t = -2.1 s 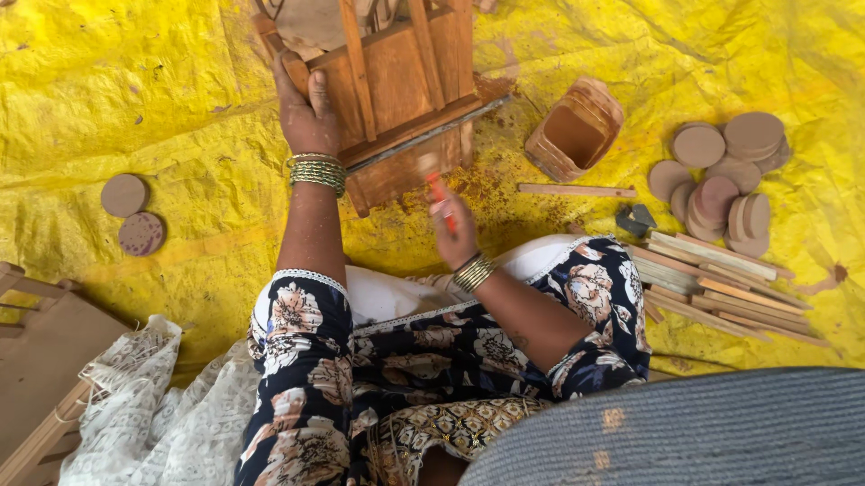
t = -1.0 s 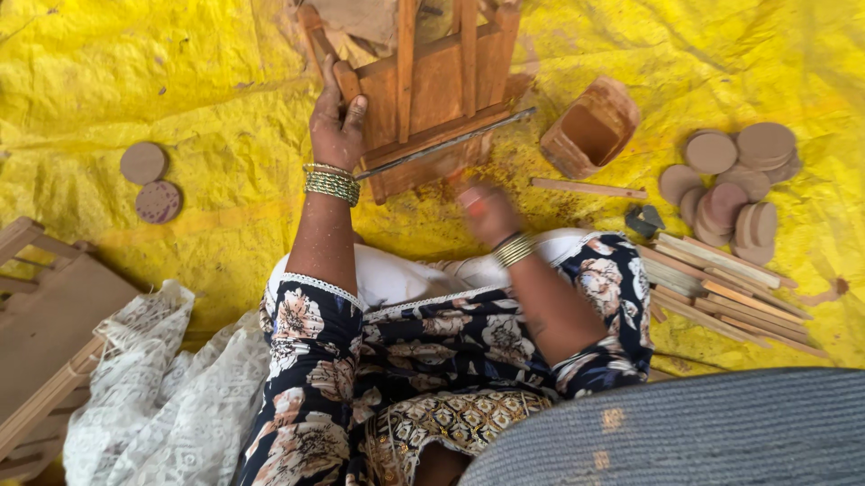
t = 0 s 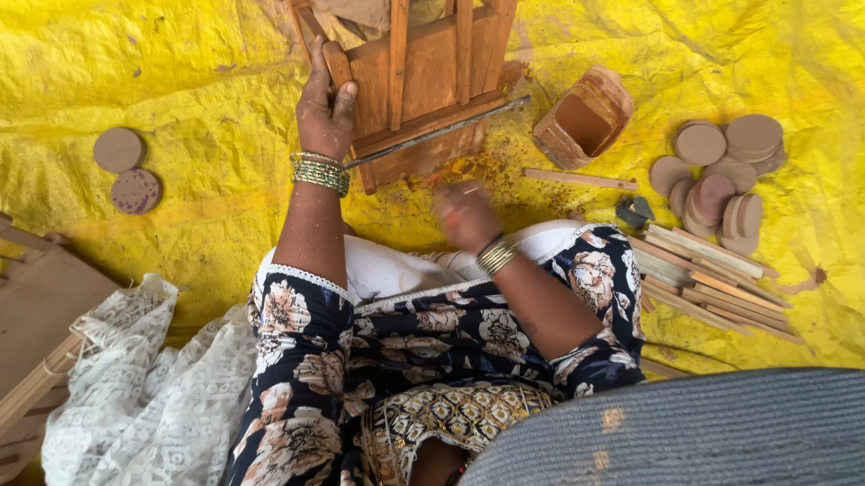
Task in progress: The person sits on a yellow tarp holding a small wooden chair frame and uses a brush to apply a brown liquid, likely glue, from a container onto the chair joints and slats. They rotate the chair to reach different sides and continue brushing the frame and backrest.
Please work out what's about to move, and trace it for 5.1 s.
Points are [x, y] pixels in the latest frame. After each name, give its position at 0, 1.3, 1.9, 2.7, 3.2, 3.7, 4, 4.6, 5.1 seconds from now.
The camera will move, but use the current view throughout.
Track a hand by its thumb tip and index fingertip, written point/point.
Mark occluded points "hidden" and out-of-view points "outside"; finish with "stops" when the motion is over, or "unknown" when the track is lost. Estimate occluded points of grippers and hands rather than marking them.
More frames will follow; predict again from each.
paintbrush with orange handle: [445, 205] [460, 193] [491, 185] [415, 207] [412, 221] [412, 212] [470, 188] [447, 196] [471, 163]
left hand: [356, 82]/[316, 37] [361, 88]/[323, 46] [358, 89]/[318, 48] [359, 84]/[320, 44] [358, 84]/[320, 46] [356, 84]/[323, 47] [355, 78]/[319, 40] [358, 77]/[329, 42] [354, 72]/[332, 47]
right hand: [443, 210]/[439, 199] [455, 200]/[455, 201] [483, 181]/[489, 178] [433, 219]/[423, 205] [422, 225]/[420, 218] [423, 232]/[419, 231] [461, 184]/[470, 180] [440, 204]/[440, 192] [463, 178]/[471, 156]

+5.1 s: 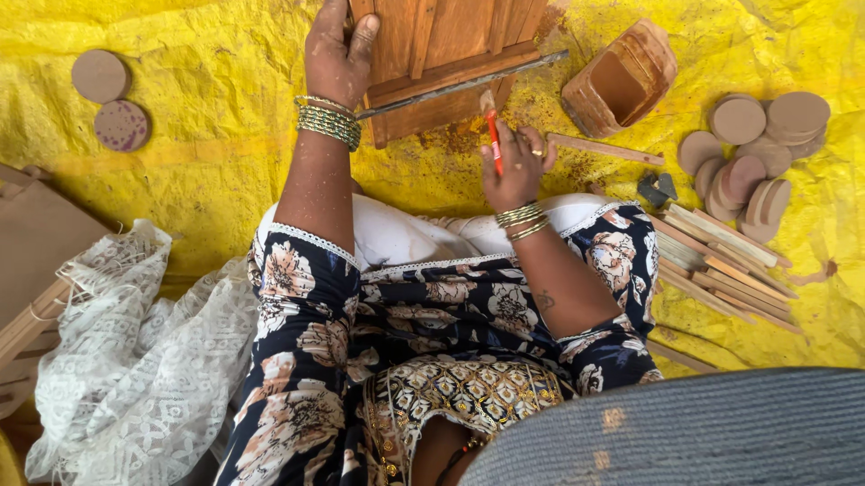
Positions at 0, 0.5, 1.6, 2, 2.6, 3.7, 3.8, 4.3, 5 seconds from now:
small stained wooden frame: [446, 51] [446, 48] [439, 26] [432, 22] [439, 23] [439, 16] [437, 12] [441, 18] [449, 12]
paintbrush with orange handle: [493, 131] [437, 146] [443, 138] [542, 74] [548, 86] [567, 98] [629, 72] [645, 93] [675, 80]
left hand: [375, 18]/outside [372, 12]/outside outside outside [362, 13]/outside [393, 43]/outside [393, 41]/outside [393, 51]/outside [401, 50]/outside
right hand: [483, 147]/[494, 122] [433, 165]/[433, 138] [435, 153]/[437, 119] [523, 80]/[541, 63] [522, 82]/[536, 79] [574, 79]/[586, 78] [627, 73]/[648, 65] [649, 73]/[646, 77] [705, 82]/[685, 91]

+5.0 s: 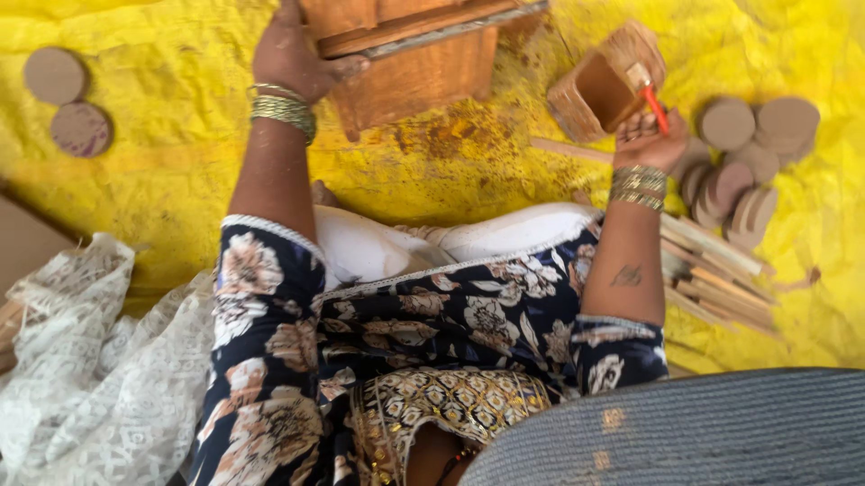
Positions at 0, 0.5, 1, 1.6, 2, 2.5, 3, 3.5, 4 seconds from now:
small stained wooden frame: [415, 24] outside outside outside outside outside outside stops
paintbrush with orange handle: [649, 94] [437, 92] [531, 59] [520, 56] [383, 117] [416, 114] [515, 76] [505, 76] [444, 108]
left hand: [366, 63]/[307, 2] [363, 30]/outside [358, 26]/outside [359, 26]/outside [359, 33]/outside [356, 28]/outside [353, 23]/outside [352, 27]/outside [348, 31]/outside
right hand: [679, 98]/[659, 106] [440, 113]/[442, 99] [510, 77]/[518, 61] [496, 85]/[507, 68] [397, 143]/[391, 121] [417, 137]/[419, 108] [500, 90]/[507, 76] [493, 91]/[495, 82] [446, 122]/[444, 112]

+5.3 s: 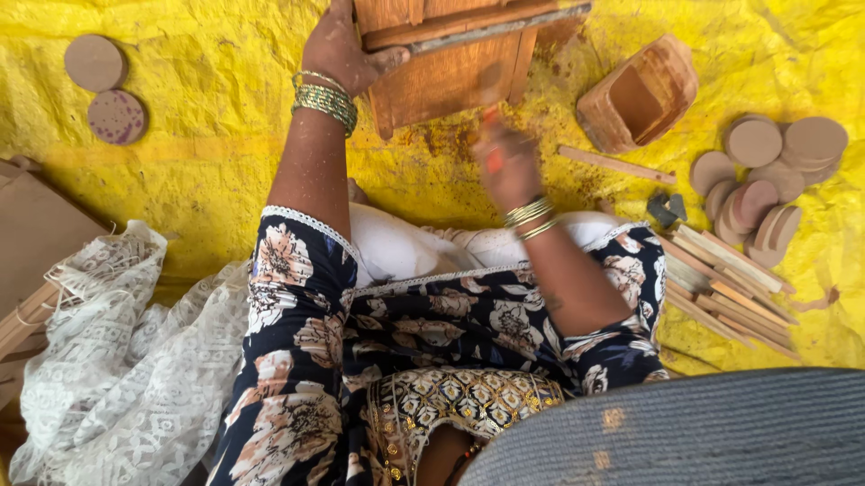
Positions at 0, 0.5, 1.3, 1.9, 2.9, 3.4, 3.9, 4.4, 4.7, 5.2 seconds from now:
small stained wooden frame: [454, 26] [456, 5] [466, 11] [466, 5] outside outside outside [463, 4] [460, 6] [455, 18]
paintbrush with orange handle: [492, 121] [407, 139] [412, 146] [415, 122] [483, 114] [454, 52] [462, 53] [687, 104] [652, 115] [692, 114]
left hand: [405, 58]/outside [409, 63]/outside [398, 30]/outside [398, 29]/outside [383, 3]/outside [390, 11]/outside [389, 14]/outside [387, 21]/outside [389, 19]/outside [385, 31]/outside
right hand: [481, 147]/[483, 132] [420, 175]/[413, 172] [422, 169]/[418, 170] [427, 166]/[424, 168] [484, 133]/[480, 131] [459, 76]/[455, 72] [463, 59]/[465, 66] [684, 80]/[691, 87] [646, 95]/[652, 102] [741, 92]/[731, 95]

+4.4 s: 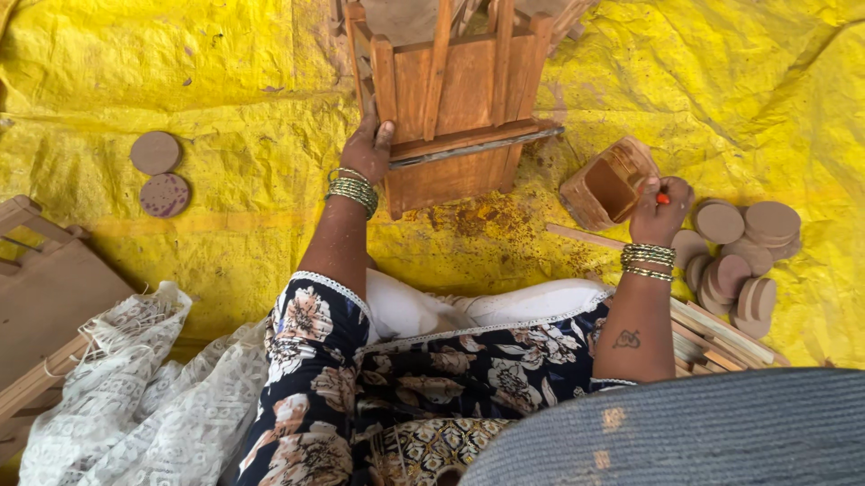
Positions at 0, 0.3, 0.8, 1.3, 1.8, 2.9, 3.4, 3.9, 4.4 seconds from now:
small stained wooden frame: [456, 112] [453, 114] [449, 123] [451, 116] [450, 111] [448, 108] [441, 113] stops
paintbrush with orange handle: [657, 196] [628, 205] [663, 204] [662, 209] [632, 207] [636, 209] [580, 206] [479, 199] [501, 172]
left hand: [390, 124]/[373, 102] [392, 123]/[372, 100] [388, 132]/[365, 102] [387, 127]/[373, 109] [391, 120]/[370, 102] [396, 126]/[362, 87] [400, 154]/[351, 68] [397, 147]/[345, 73] [399, 147]/[347, 74]
right hand: [651, 175]/[658, 182] [620, 188]/[626, 194] [702, 186]/[694, 189] [694, 191]/[688, 195] [640, 185]/[644, 188] [633, 196]/[636, 193] [611, 220]/[595, 214] [490, 224]/[497, 205] [495, 189]/[505, 169]

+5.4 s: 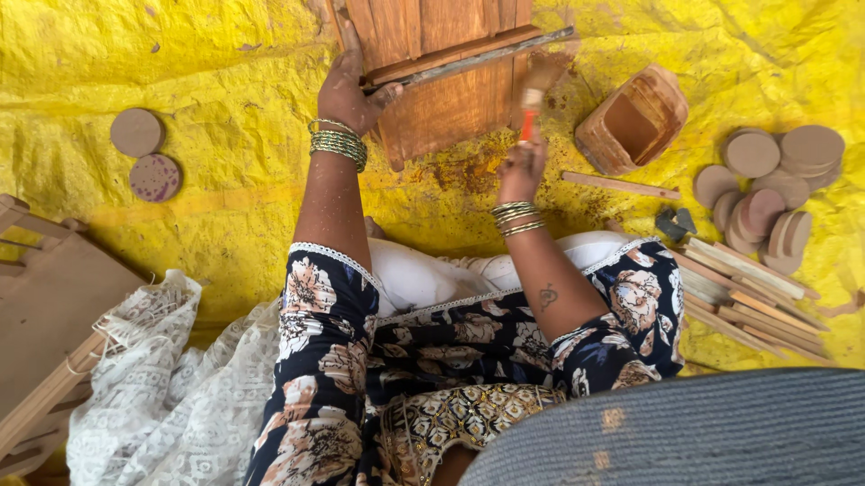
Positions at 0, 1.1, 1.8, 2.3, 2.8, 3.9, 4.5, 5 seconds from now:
small stained wooden frame: [443, 57] [446, 55] [448, 54] [449, 55] [452, 54] [456, 54] [459, 50] [462, 45]
paintbrush with orange handle: [528, 115] [443, 144] [464, 132] [463, 136] [537, 120] [441, 31] [408, 60] [376, 17]
left hand: [407, 85]/[341, 6] [406, 93]/[343, 16] [408, 93]/[343, 16] [413, 95]/[344, 20] [413, 99]/[357, 54] [427, 126]/[371, 73] [430, 130]/[377, 78] [431, 127]/[387, 81]
right hand: [522, 128]/[525, 113] [454, 155]/[451, 137] [476, 143]/[469, 125] [464, 152]/[464, 134] [532, 136]/[537, 118] [468, 87]/[465, 70] [431, 105]/[420, 82] [387, 56]/[394, 55]

